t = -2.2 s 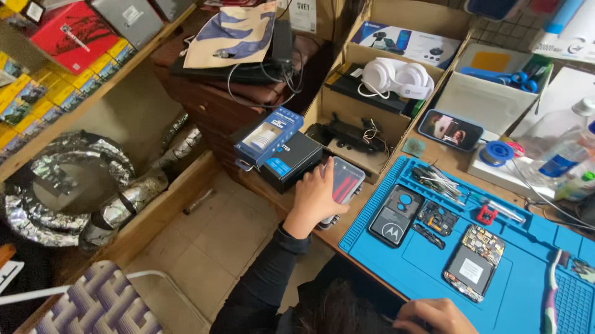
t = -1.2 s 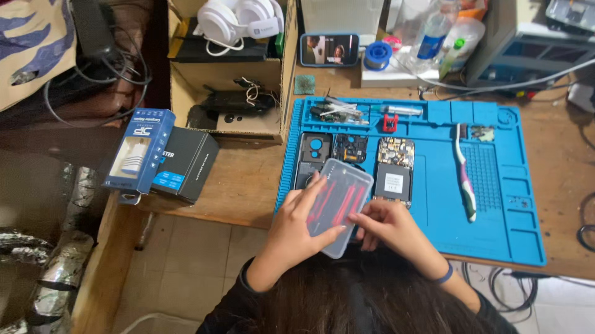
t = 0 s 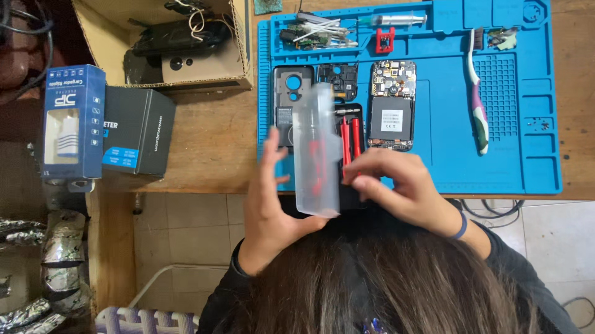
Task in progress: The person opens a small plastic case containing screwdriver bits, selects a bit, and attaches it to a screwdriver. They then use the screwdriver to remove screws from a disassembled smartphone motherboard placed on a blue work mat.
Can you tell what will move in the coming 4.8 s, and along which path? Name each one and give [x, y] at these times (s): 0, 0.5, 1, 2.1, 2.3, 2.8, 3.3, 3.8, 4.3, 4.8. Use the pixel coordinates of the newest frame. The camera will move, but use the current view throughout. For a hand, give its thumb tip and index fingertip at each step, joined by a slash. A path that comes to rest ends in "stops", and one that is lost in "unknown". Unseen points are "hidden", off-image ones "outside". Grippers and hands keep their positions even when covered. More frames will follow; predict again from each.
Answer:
clear-lidded plastic screwdriver bit case: [333, 160] [322, 161] [327, 160] [345, 159] [342, 160] [340, 161] [339, 155] [333, 150] [345, 139] [357, 178]
red and black screwdriver: hidden [314, 146] [316, 148] [429, 120] stops
left hand: [334, 216]/[271, 142] [275, 185]/[246, 158] [264, 187]/[227, 164] [344, 221]/[343, 178] [312, 183]/[328, 167] [298, 190]/[329, 167] [328, 198]/[320, 174] [324, 203]/[302, 124] [344, 177]/[299, 112] [327, 187]/[327, 140]
right hand: [358, 181]/[346, 173] [314, 201]/[314, 201] [328, 202]/[310, 191] [390, 190]/[368, 176] [396, 188]/[370, 170] [372, 166]/[347, 157] [370, 164]/[352, 142] [365, 176]/[382, 125] [370, 159]/[391, 133] [372, 164]/[409, 81]

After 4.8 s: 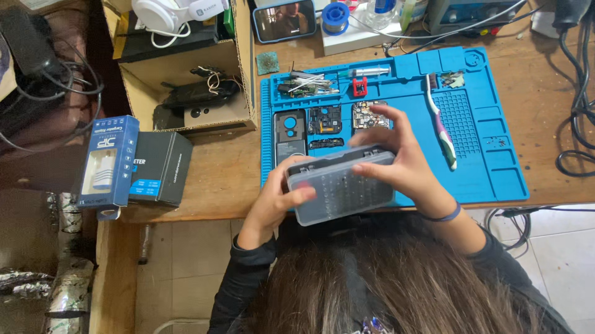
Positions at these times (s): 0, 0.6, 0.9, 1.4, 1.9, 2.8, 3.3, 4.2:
clear-lidded plastic screwdriver bit case: [341, 186] [327, 146] [343, 162] [328, 164] [330, 167] [328, 154] [318, 157] [317, 163]
left hand: [317, 194]/[316, 159] [300, 168]/[292, 153] [299, 180]/[311, 149] [307, 159]/[304, 143] [321, 172]/[312, 147] [283, 155]/[304, 140] [250, 152]/[300, 140] [296, 158]/[299, 147]
right hand: [352, 173]/[372, 108] [345, 156]/[343, 133] [357, 152]/[352, 126] [340, 158]/[360, 162] [341, 162]/[364, 169] [316, 210]/[306, 184] [305, 231]/[295, 224] [329, 205]/[315, 198]

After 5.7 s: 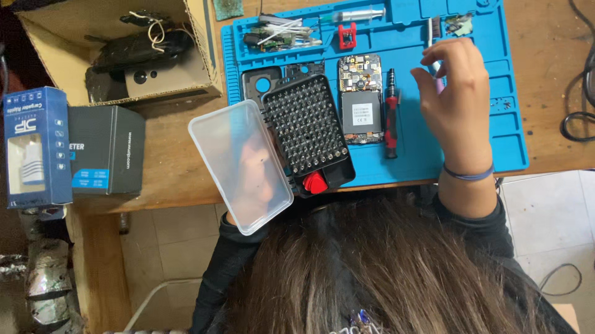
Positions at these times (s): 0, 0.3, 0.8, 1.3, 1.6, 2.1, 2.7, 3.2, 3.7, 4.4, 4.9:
clear-lidded plastic screwdriver bit case: [297, 141] [298, 141] [295, 138] [304, 145] [305, 147] [202, 152] [184, 150] stops
red and black screwdriver: [390, 113] [390, 113] [390, 113] [390, 113] [390, 113] [390, 113] [390, 113] [390, 113] [390, 140] [386, 138] [389, 124]
left hand: [271, 148]/[266, 127] [235, 137]/[261, 144] [287, 153]/[270, 108] [291, 165]/[276, 117] [293, 161]/[276, 117] [176, 146]/[168, 122] [176, 131]/[153, 113] [331, 141]/[319, 103] [414, 115]/[405, 68] [395, 116]/[396, 34] [400, 104]/[382, 28]
right hand: [418, 69]/[426, 65] [382, 93]/[387, 93] [373, 108]/[384, 86] [332, 160]/[352, 90] [335, 161]/[355, 101] [412, 101]/[408, 94] [401, 110]/[398, 109] [397, 114]/[401, 114] [405, 109]/[407, 106] [395, 112]/[403, 81] [402, 95]/[401, 85]

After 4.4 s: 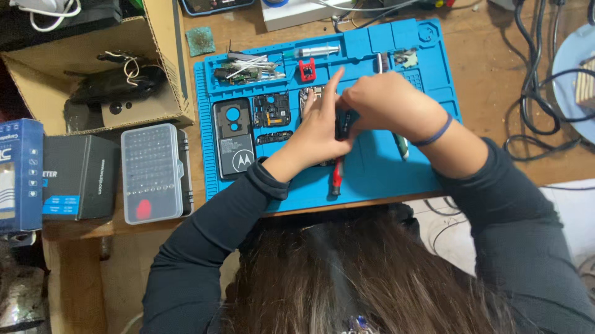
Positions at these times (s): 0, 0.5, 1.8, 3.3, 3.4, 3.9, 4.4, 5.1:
red and black screwdriver: [338, 160] [344, 136] [331, 86] [331, 98] [330, 97] [307, 81] [374, 51] [358, 30]
small metal screwdriver bit: hidden hidden hidden [351, 88] [351, 88] [283, 55] [353, 77] [342, 107]
left hand: [351, 139]/[343, 69] [354, 129]/[333, 63] [341, 105]/[335, 88] [345, 110]/[339, 102] [343, 109]/[339, 102] [295, 77]/[292, 67] [324, 104]/[320, 90] [322, 116]/[317, 96]
right hand: [354, 136]/[359, 108] [360, 120]/[359, 112] [354, 64]/[340, 68] [351, 79]/[350, 84] [351, 80]/[348, 83] [311, 120]/[311, 128] [372, 82]/[366, 59] [351, 78]/[353, 67]

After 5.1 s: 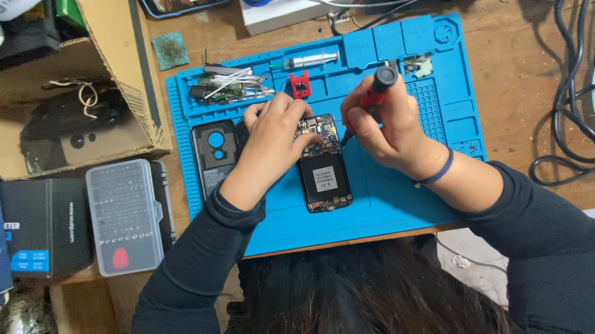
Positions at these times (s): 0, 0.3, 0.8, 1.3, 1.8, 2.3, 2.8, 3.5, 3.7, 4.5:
red and black screwdriver: [368, 102] [367, 105] [364, 107] [340, 123] [338, 127] [343, 135] [339, 131] [335, 121] [337, 125] [340, 129]
left hand: [317, 140]/[310, 116] [319, 138]/[317, 117] [318, 134]/[321, 118] [323, 160]/[312, 93] [332, 156]/[345, 106] [335, 172]/[354, 113] [329, 170]/[347, 111] [332, 166]/[343, 101] [334, 167]/[345, 105] [337, 171]/[354, 109]
right hand: [352, 109]/[354, 94] [350, 111]/[351, 93] [347, 114]/[347, 96] [325, 141]/[323, 122] [345, 128]/[334, 98] [357, 123]/[330, 134] [346, 132]/[334, 120] [344, 129]/[336, 100] [347, 146]/[333, 109] [339, 145]/[341, 106]

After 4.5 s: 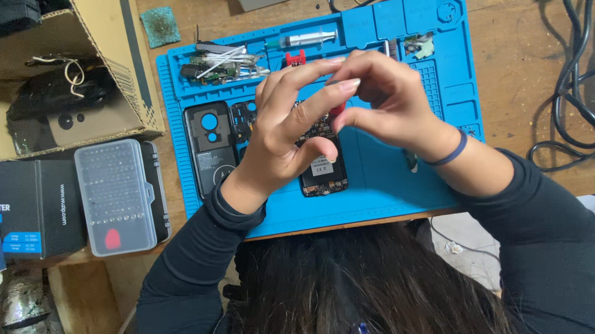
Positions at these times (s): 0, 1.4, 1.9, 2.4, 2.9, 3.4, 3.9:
red and black screwdriver: [337, 109] [341, 106] [335, 100] [348, 78] [340, 83] [344, 79] [372, 59]
small metal screwdriver bit: hidden hidden hidden [337, 126] [336, 126] [335, 126] [347, 118]
left hand: [332, 152]/[351, 88] [337, 152]/[349, 88] [335, 150]/[342, 81] [312, 86]/[304, 47] [327, 139]/[319, 123] [327, 139]/[320, 123] [296, 68]/[280, 39]
right hand: [335, 126]/[338, 86] [337, 101]/[330, 88] [326, 128]/[335, 92] [351, 91]/[336, 56] [343, 97]/[329, 65] [346, 95]/[334, 62] [376, 77]/[371, 25]

